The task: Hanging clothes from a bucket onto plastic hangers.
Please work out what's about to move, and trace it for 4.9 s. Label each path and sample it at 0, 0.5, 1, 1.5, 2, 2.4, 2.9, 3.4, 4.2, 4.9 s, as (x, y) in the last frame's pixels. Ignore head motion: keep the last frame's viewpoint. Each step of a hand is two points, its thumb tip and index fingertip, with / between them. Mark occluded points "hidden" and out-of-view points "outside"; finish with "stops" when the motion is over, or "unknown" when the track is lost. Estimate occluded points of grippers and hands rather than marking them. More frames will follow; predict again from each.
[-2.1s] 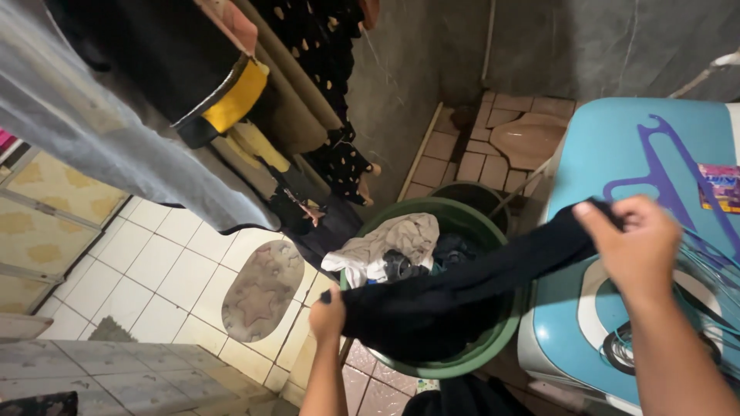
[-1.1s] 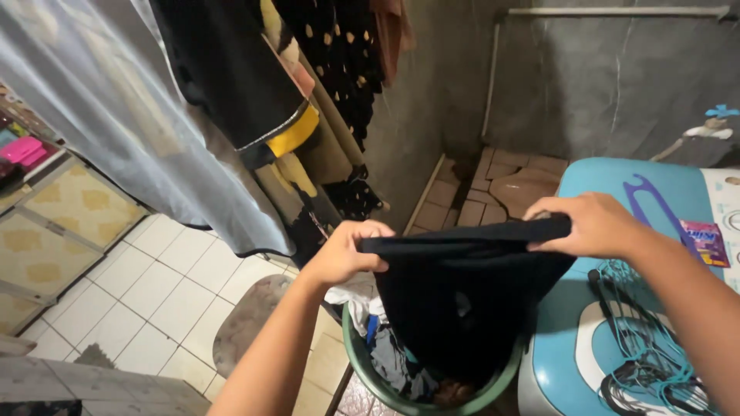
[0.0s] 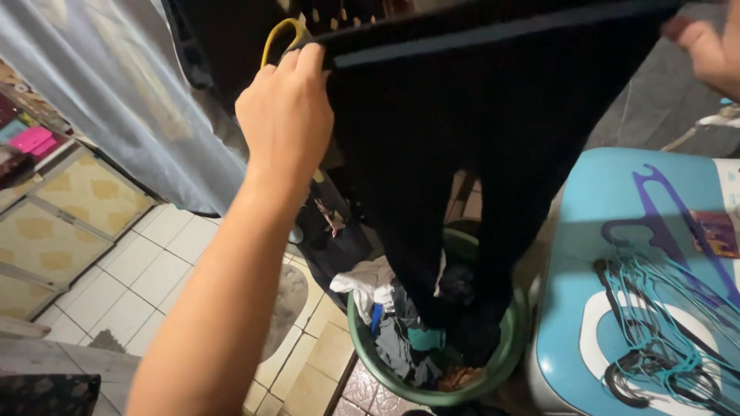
black leggings: (474, 139) (480, 141) (481, 164) (486, 286) (475, 312) (480, 309) (468, 301) (468, 303) (476, 297) (466, 298)
left hand: (326, 69)/(317, 62) (324, 85)/(318, 83) (348, 108)/(341, 108) (510, 213)/(474, 210) (437, 267)/(439, 256) (464, 293)/(455, 265) (444, 282)/(435, 253) (438, 269)/(428, 250) (437, 270)/(432, 260) (434, 277)/(424, 255)
right hand: (671, 60)/(674, 53) (666, 63)/(686, 56) (671, 93)/(690, 76) (476, 255)/(494, 225) (492, 292)/(496, 258) (489, 290)/(476, 277) (481, 288)/(464, 269) (484, 290)/(467, 279) (480, 297)/(470, 263) (480, 318)/(457, 283)

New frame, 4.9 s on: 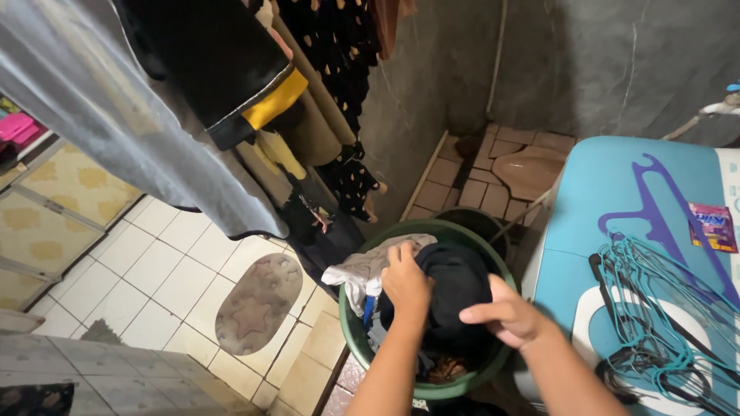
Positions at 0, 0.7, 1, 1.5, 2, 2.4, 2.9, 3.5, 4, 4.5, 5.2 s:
black leggings: (456, 295) (461, 289) (452, 292) (451, 298) (456, 295) (451, 309) (456, 315) (444, 305) (444, 306) (460, 318) (460, 296)
left hand: (425, 273)/(415, 251) (431, 273)/(423, 258) (450, 281)/(443, 271) (421, 271)/(412, 245) (437, 282)/(424, 266) (429, 294)/(426, 285) (414, 309)/(448, 287) (441, 311)/(449, 278) (428, 301)/(428, 274) (428, 275)/(397, 270) (438, 278)/(443, 290)
right hand: (467, 316)/(446, 280) (464, 297)/(454, 258) (471, 280)/(484, 246) (474, 312)/(447, 278) (465, 284)/(474, 264) (458, 305)/(471, 269) (475, 297)/(474, 247) (466, 306)/(458, 291) (499, 286)/(495, 280) (511, 274)/(515, 252) (503, 281)/(509, 272)

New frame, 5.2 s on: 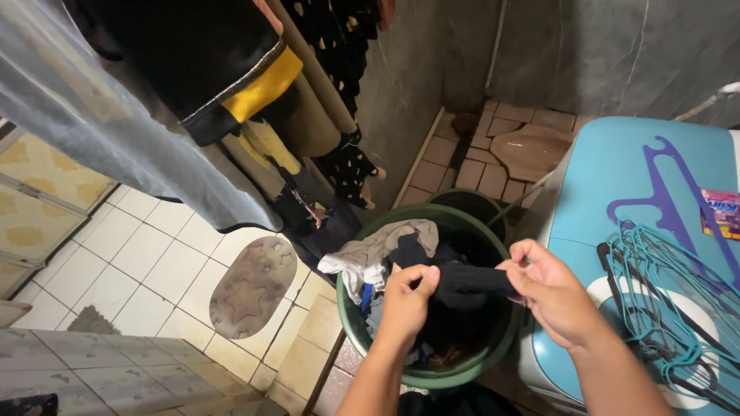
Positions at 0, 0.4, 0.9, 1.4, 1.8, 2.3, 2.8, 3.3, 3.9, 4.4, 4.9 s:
black leggings: (462, 289) (460, 295) (501, 306) (455, 290) (509, 309) (534, 298) (477, 280) (469, 272) (476, 304) (464, 302) (467, 293)
left hand: (439, 270)/(444, 282) (439, 262)/(451, 285) (438, 295)/(428, 256) (441, 251)/(395, 215) (448, 312)/(398, 290) (418, 263)/(440, 262) (491, 285)/(513, 245) (434, 250)/(456, 230) (455, 292)/(450, 279) (442, 268)/(431, 260) (484, 328)/(487, 270)
right hand: (508, 274)/(514, 264) (490, 283)/(496, 266) (572, 242)/(576, 229) (489, 260)/(477, 261) (566, 246)/(522, 245) (646, 248)/(593, 240) (477, 256)/(467, 211) (516, 227)/(494, 209) (487, 295)/(495, 254) (477, 300)/(463, 274) (487, 270)/(484, 250)

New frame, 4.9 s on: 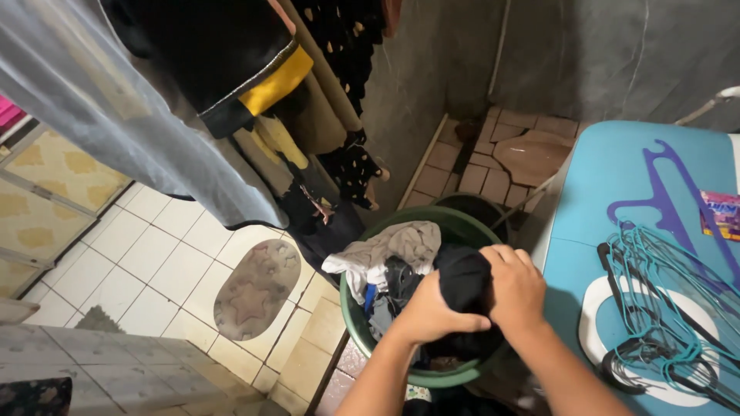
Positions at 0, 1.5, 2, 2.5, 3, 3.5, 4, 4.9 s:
black leggings: (465, 295) (460, 313) (463, 313) (463, 304) (452, 311) (459, 302) (476, 301) (483, 310)
left hand: (481, 327)/(484, 271) (465, 309)/(455, 293) (423, 285)/(422, 276) (478, 323)/(467, 302) (436, 287)/(427, 289) (437, 290)/(427, 273) (494, 340)/(494, 312) (480, 322)/(471, 299)
right hand: (485, 273)/(481, 253) (473, 295)/(483, 277) (476, 304)/(471, 286) (479, 284)/(469, 273) (453, 312)/(460, 285) (463, 328)/(463, 297) (500, 281)/(500, 264) (491, 299)/(503, 275)

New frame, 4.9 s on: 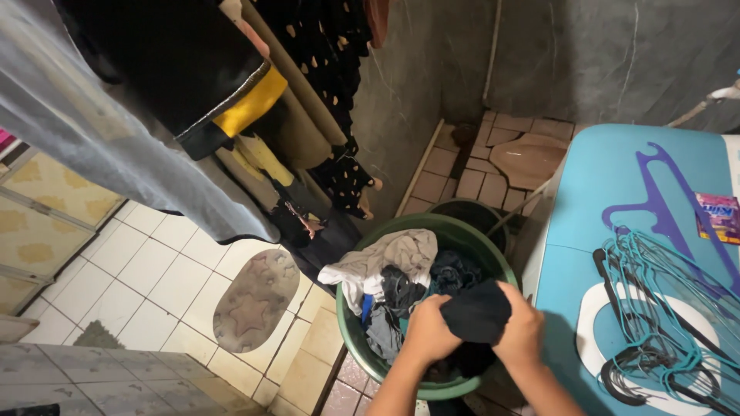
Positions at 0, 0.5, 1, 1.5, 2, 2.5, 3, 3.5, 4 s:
black leggings: (475, 319) (461, 321) (455, 330) (442, 315) (457, 322) (444, 301) (468, 258) (482, 250) (481, 270)
left hand: (472, 332)/(463, 308) (460, 322)/(450, 316) (451, 358)/(457, 323) (417, 297)/(400, 278) (440, 351)/(453, 316) (425, 271)/(422, 269) (426, 257)/(429, 267) (456, 273)/(443, 281) (456, 261)/(444, 275)
right hand: (483, 308)/(495, 283) (474, 302)/(476, 283) (472, 302)/(474, 281) (452, 346)/(447, 316) (473, 333)/(458, 299) (468, 309)/(449, 284) (487, 259)/(468, 239) (520, 227)/(490, 213) (510, 269)/(483, 244)

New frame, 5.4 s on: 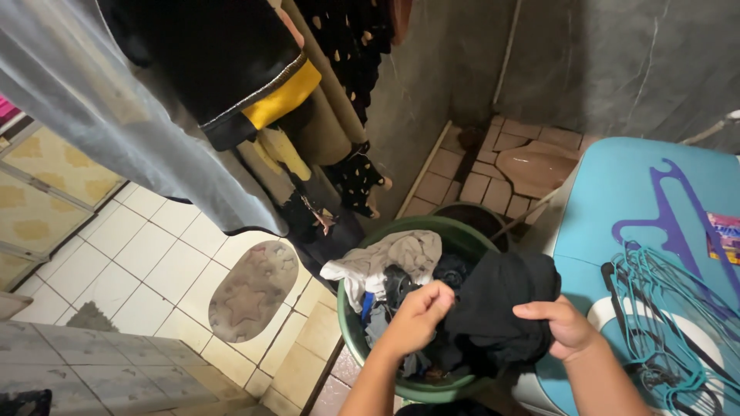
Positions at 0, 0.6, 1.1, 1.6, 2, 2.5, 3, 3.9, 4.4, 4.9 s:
black leggings: (503, 310) (480, 319) (474, 311) (488, 313) (478, 311) (488, 313) (481, 301) (463, 285) (471, 242) (490, 213)
left hand: (445, 295)/(448, 304) (452, 349)/(449, 329) (403, 289)/(407, 295) (413, 320)/(393, 249) (394, 267)/(401, 244) (435, 261)/(421, 237) (400, 200)/(404, 212) (458, 236)/(443, 224) (482, 155)/(471, 128) (489, 170)/(521, 56)
right hand: (522, 309)/(500, 284) (483, 333)/(465, 306) (498, 323)/(486, 299) (525, 312)/(513, 294) (512, 316)/(499, 298) (484, 324)/(475, 291) (525, 267)/(505, 236) (522, 287)/(509, 261) (525, 161)/(535, 140) (465, 238)/(475, 211)

